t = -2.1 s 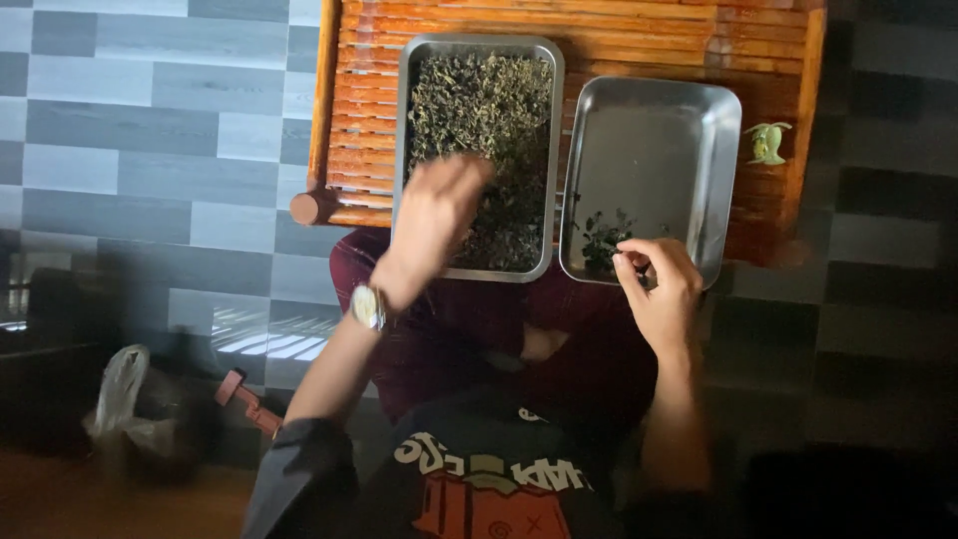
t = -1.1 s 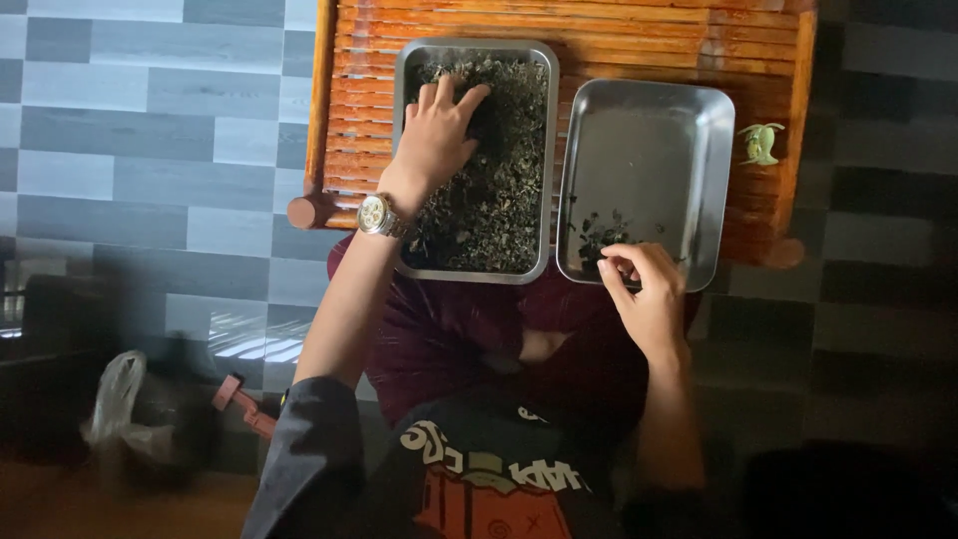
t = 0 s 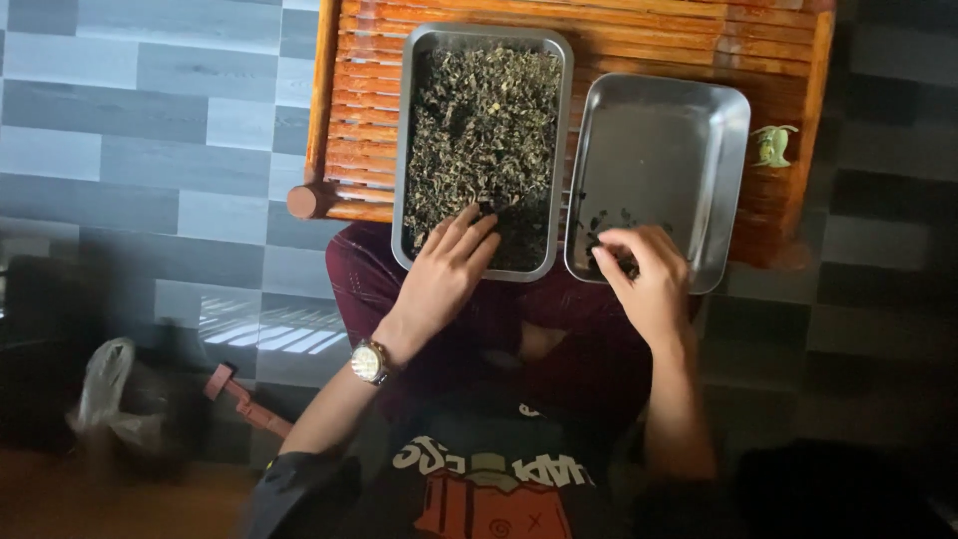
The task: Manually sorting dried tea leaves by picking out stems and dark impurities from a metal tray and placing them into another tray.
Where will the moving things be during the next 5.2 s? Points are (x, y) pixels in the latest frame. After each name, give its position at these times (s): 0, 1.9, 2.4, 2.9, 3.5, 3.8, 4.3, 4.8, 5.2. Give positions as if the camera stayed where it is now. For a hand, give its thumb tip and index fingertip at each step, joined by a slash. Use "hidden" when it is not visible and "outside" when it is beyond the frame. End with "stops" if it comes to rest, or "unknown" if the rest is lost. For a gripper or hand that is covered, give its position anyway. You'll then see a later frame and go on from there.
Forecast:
small dark tea leaf piece: hidden hidden hidden hidden (516, 233) (591, 246) hidden hidden hidden
left hand: (487, 247)/(498, 234) (454, 152)/(466, 135) (460, 153)/(455, 147) (470, 162)/(470, 161) (515, 242)/(519, 237) (549, 263)/(553, 243) (506, 272)/(513, 257) (495, 271)/(501, 255) (500, 270)/(509, 257)

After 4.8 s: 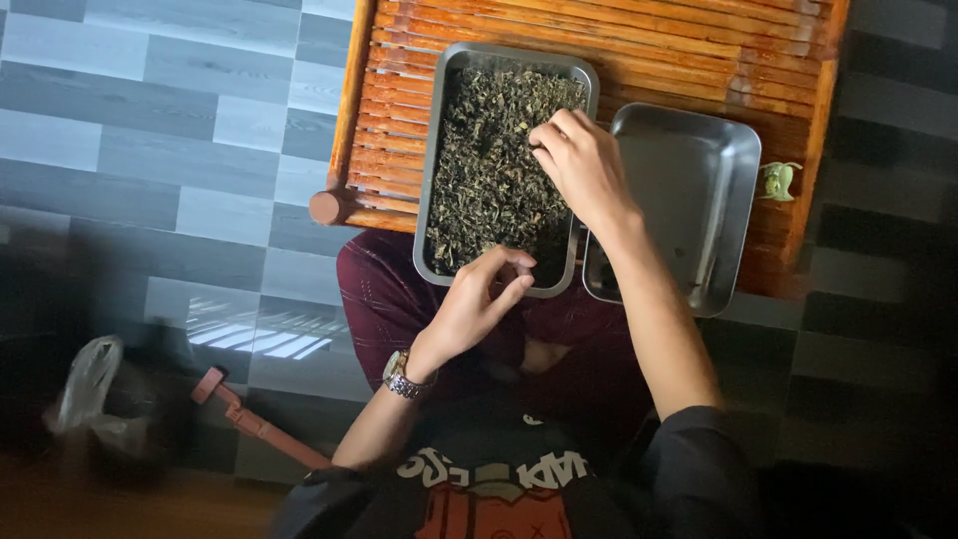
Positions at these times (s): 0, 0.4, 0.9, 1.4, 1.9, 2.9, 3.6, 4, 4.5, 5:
dark tea leaf with stem: hidden hidden hidden hidden hidden hidden (609, 221) (646, 257) (649, 257) (656, 258)
left hand: (527, 280)/(532, 265) (531, 280)/(539, 267) (526, 263)/(530, 249) (506, 149)/(507, 124) (505, 141)/(507, 124) (508, 146)/(509, 135) (604, 220)/(607, 207) (637, 258)/(638, 249) (641, 255)/(647, 248) (651, 251)/(659, 248)
right hand: (541, 147)/(538, 140) (533, 147)/(530, 139) (542, 157)/(542, 153) (602, 219)/(604, 208) (648, 249)/(652, 241) (631, 259)/(636, 253) (643, 267)/(647, 261) (644, 261)/(652, 258) stops

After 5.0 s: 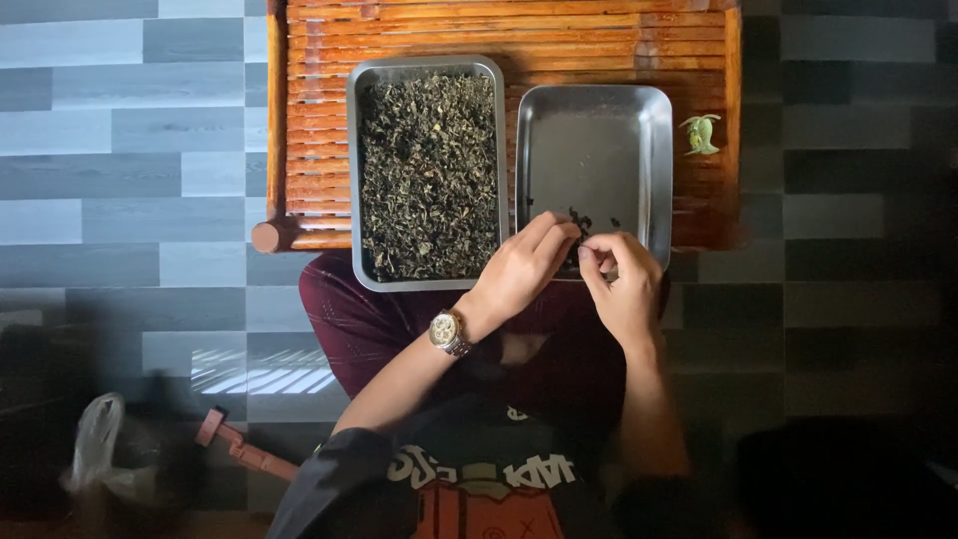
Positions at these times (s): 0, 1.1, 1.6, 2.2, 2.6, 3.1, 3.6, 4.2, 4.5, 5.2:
small dark tea fragment: hidden hidden hidden hidden hidden (472, 192) (566, 238) hidden hidden hidden
left hand: (572, 234)/(578, 230) (537, 246)/(541, 242) (414, 232)/(414, 224) (411, 245)/(410, 234) (409, 246)/(407, 234) (409, 241)/(412, 235) (398, 182)/(397, 175) (373, 124)/(367, 123) (357, 79)/(363, 70) (382, 111)/(385, 109)
right hand: (583, 245)/(587, 247) (576, 236)/(578, 236) (473, 203)/(467, 202) (447, 115)/(423, 107) (429, 118)/(418, 111) (472, 198)/(469, 181) (575, 239)/(567, 232) (576, 248)/(576, 236) (578, 247)/(584, 240) (571, 252)/(578, 246)

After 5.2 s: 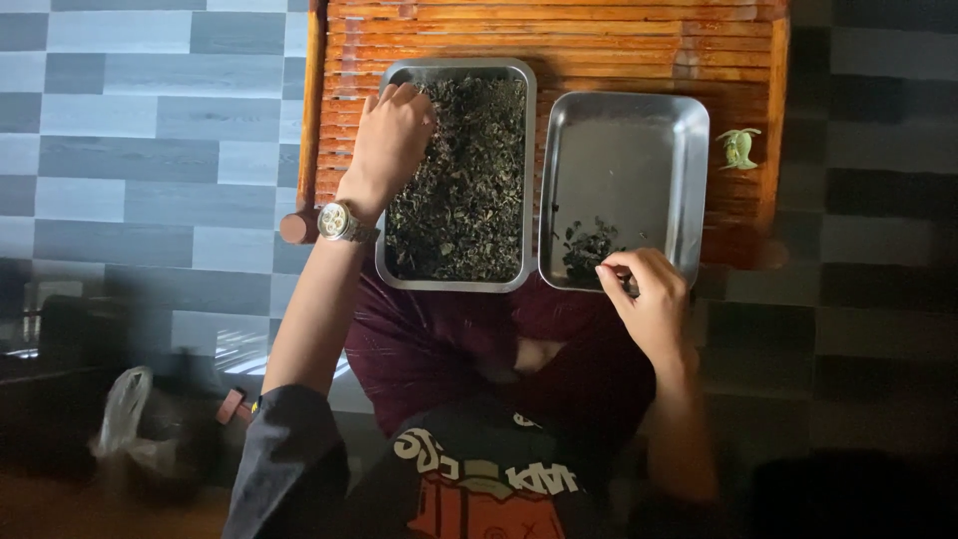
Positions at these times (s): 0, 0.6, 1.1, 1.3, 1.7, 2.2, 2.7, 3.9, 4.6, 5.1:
small dried tea leaf piece: hidden hidden hidden hidden hidden (460, 168) (518, 250) hidden hidden hidden
left hand: (424, 117)/(427, 116) (459, 150)/(452, 130) (457, 143)/(455, 130) (456, 142)/(458, 135) (453, 139)/(460, 135) (462, 160)/(459, 155) (513, 250)/(509, 238) (484, 279)/(481, 265) (493, 281)/(491, 270) (485, 265)/(485, 254)
right hand: (603, 270)/(610, 265) (590, 264)/(597, 266) (588, 267)/(594, 269) (588, 269)/(592, 271) (581, 274)/(586, 276) (563, 264)/(568, 262) (512, 256)/(522, 238) (469, 142)/(462, 139) (485, 146)/(484, 137) (582, 245)/(583, 233)

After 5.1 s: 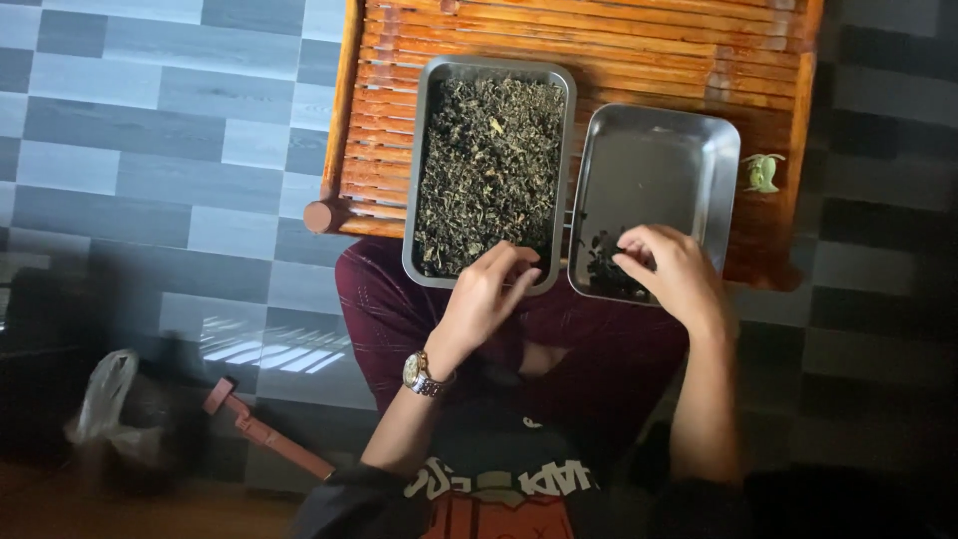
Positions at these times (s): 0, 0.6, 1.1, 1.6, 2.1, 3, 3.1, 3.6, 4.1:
small dark tea leaf bit: hidden hidden hidden hidden hidden hidden (533, 216) (551, 281) (566, 290)
left hand: (535, 271)/(536, 259) (515, 262)/(514, 250) (515, 263)/(513, 252) (512, 264)/(511, 249) (521, 253)/(517, 236) (529, 216)/(528, 210) (532, 222)/(531, 217) (548, 275)/(551, 278) (566, 288)/(570, 291)
right hand: (620, 254)/(622, 242) (527, 156)/(516, 144) (519, 150)/(519, 149) (583, 217)/(583, 214) (616, 264)/(623, 261) (607, 269)/(611, 270) (599, 268)/(603, 266) (553, 284)/(562, 269) (575, 288)/(573, 284)

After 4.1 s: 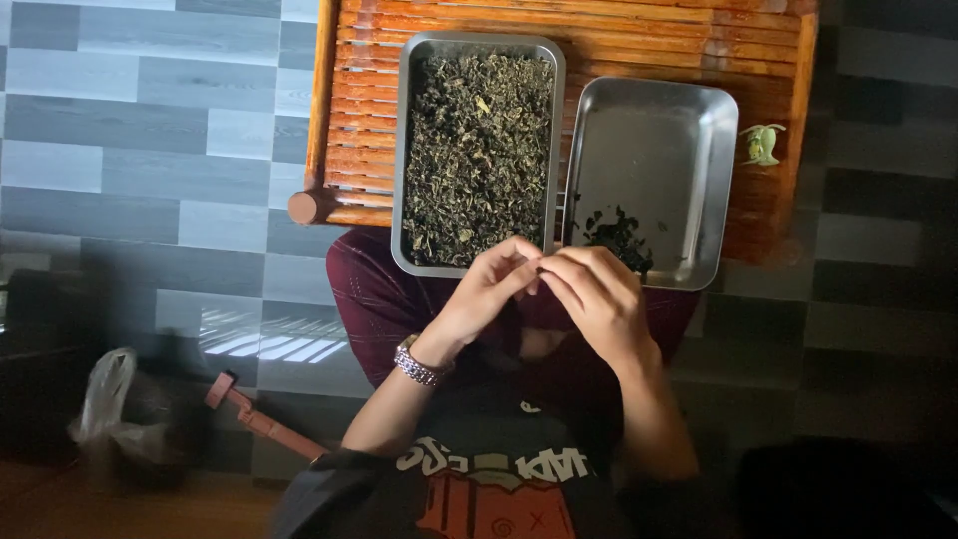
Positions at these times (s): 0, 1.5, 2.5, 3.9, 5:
left hand: (539, 264)/(543, 267) (451, 167)/(444, 162) (469, 202)/(462, 196) (498, 177)/(488, 169) (448, 151)/(447, 145)
right hand: (548, 264)/(546, 260) (532, 286)/(534, 278) (494, 263)/(496, 258) (653, 231)/(657, 229) (502, 162)/(504, 148)

